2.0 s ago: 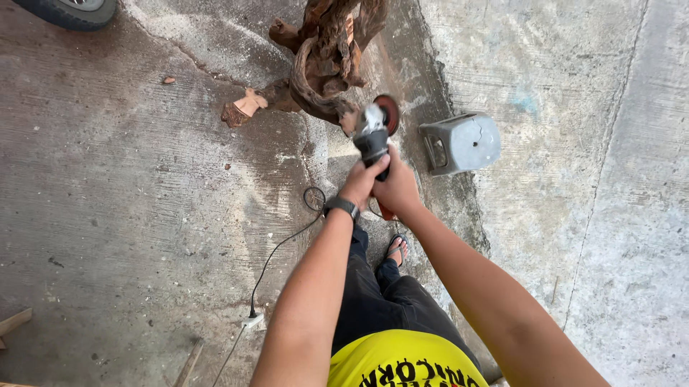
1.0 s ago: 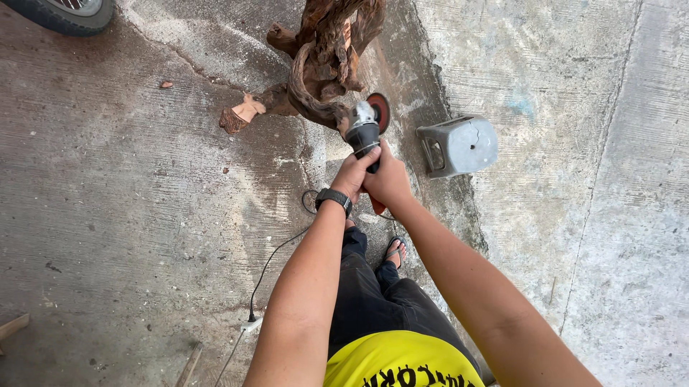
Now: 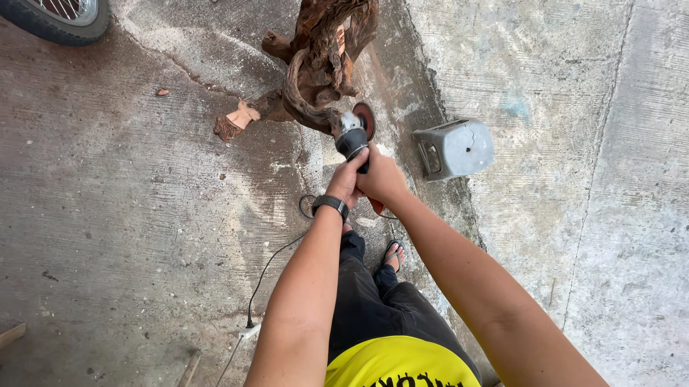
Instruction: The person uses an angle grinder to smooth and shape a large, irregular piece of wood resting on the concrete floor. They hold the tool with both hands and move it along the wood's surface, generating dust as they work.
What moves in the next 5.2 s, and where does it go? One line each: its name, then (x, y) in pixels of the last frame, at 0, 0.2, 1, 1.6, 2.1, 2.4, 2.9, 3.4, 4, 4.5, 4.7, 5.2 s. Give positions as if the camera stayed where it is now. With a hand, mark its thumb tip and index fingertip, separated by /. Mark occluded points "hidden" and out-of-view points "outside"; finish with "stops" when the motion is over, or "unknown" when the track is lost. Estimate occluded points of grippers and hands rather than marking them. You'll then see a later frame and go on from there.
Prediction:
orange and black angle grinder: (356, 151) (363, 149) (363, 150) (369, 170) (380, 182) (374, 183) (382, 168) (375, 189) (384, 162) (376, 179) (375, 162) (400, 198)
left hand: (368, 150)/(369, 156) (376, 151)/(376, 152) (376, 154)/(374, 157) (384, 167)/(381, 176) (399, 178)/(384, 185) (388, 179)/(383, 184) (403, 169)/(381, 175) (394, 185)/(383, 192) (407, 165)/(381, 171) (395, 175)/(382, 183) (397, 162)/(380, 171) (422, 207)/(404, 204)
right hand: (354, 170)/(365, 149) (357, 175)/(372, 144) (356, 178)/(370, 148) (369, 194)/(375, 161) (381, 208)/(388, 173) (377, 206)/(380, 172) (383, 191)/(387, 160) (377, 213)/(382, 180) (379, 186)/(385, 161) (377, 204)/(382, 170) (375, 187)/(381, 156) (392, 222)/(400, 191)

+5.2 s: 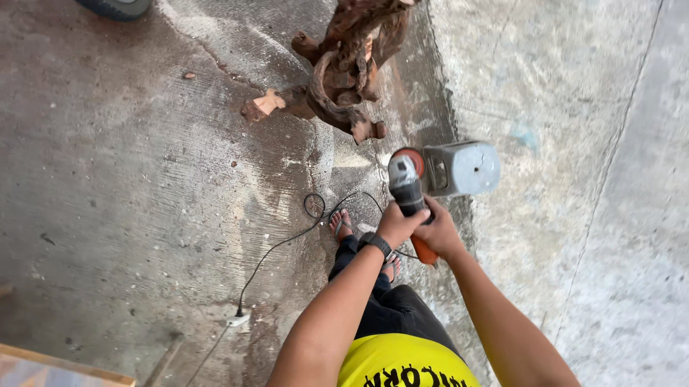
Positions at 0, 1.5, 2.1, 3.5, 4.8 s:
orange and black angle grinder: (410, 200) (374, 185) (374, 182) (378, 195) (377, 172)
left hand: (431, 211)/(413, 207) (385, 192)/(379, 202) (387, 189)/(383, 198) (391, 201)/(385, 210) (392, 178)/(387, 189)
right hand: (401, 222)/(411, 194) (375, 198)/(382, 184) (380, 191)/(384, 183) (381, 211)/(385, 193) (384, 187)/(388, 176)

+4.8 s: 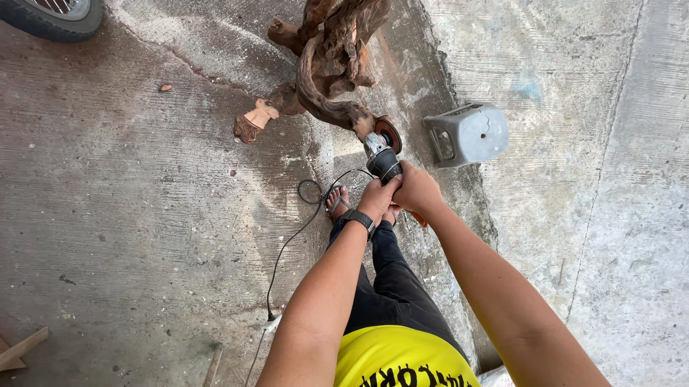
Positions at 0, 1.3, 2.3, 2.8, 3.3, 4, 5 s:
orange and black angle grinder: (386, 168) (383, 178) (408, 181) (387, 174) (405, 179) (411, 169) (420, 169)
left hand: (403, 173)/(399, 183) (403, 179)/(394, 192) (428, 187)/(406, 189) (415, 179)/(400, 188) (429, 185)/(407, 188) (435, 171)/(411, 175) (437, 171)/(425, 177)
right hand: (396, 185)/(398, 170) (385, 204)/(394, 179) (406, 201)/(411, 181) (395, 193)/(396, 178) (405, 203)/(407, 183) (415, 191)/(409, 162) (428, 188)/(413, 160)

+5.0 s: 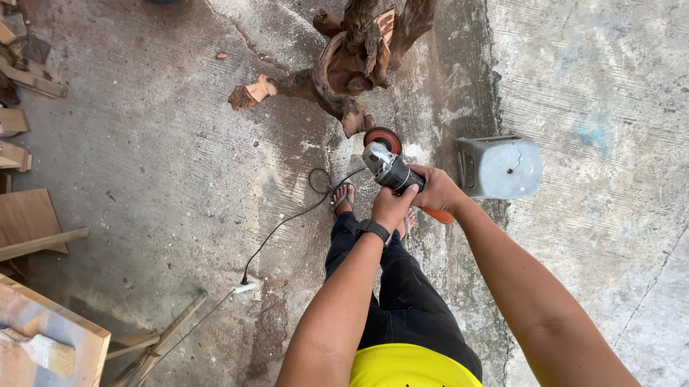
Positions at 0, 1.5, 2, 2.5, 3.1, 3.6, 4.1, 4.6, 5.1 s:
orange and black angle grinder: (401, 178) (405, 160) (395, 155) (370, 145) (370, 180) (363, 171) (362, 169) (358, 151) (362, 178)
left hand: (414, 184)/(407, 189) (391, 181)/(387, 180) (396, 179)/(396, 189) (356, 160)/(388, 177) (367, 180)/(380, 204) (373, 175)/(374, 188) (369, 174)/(372, 187) (369, 158)/(370, 172) (374, 185)/(375, 198)
right hand: (401, 199)/(398, 168) (393, 166)/(397, 159) (382, 158)/(388, 155) (345, 151)/(366, 147) (355, 202)/(379, 187) (358, 178)/(371, 182) (354, 183)/(371, 178) (350, 164)/(365, 164) (362, 194)/(373, 184)

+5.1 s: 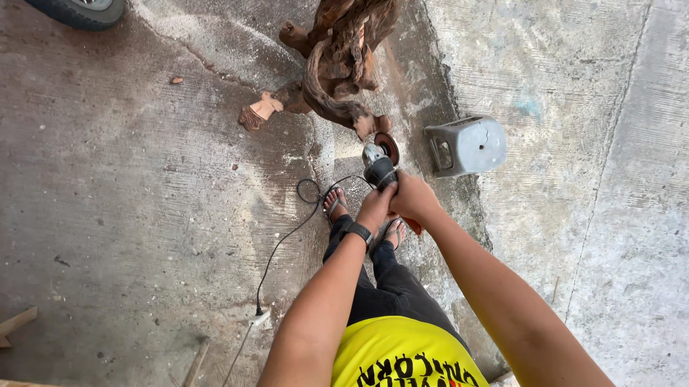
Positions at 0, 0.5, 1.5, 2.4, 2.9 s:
orange and black angle grinder: (383, 176) (375, 158) (387, 185) (411, 184) (404, 183)
left hand: (399, 180)/(395, 193) (380, 162)/(380, 174) (406, 189)/(402, 199) (433, 193)/(405, 197) (394, 228)/(384, 227)
right hand: (391, 191)/(393, 180) (380, 167)/(387, 170) (397, 207)/(398, 189) (413, 198)/(411, 185) (401, 204)/(405, 180)

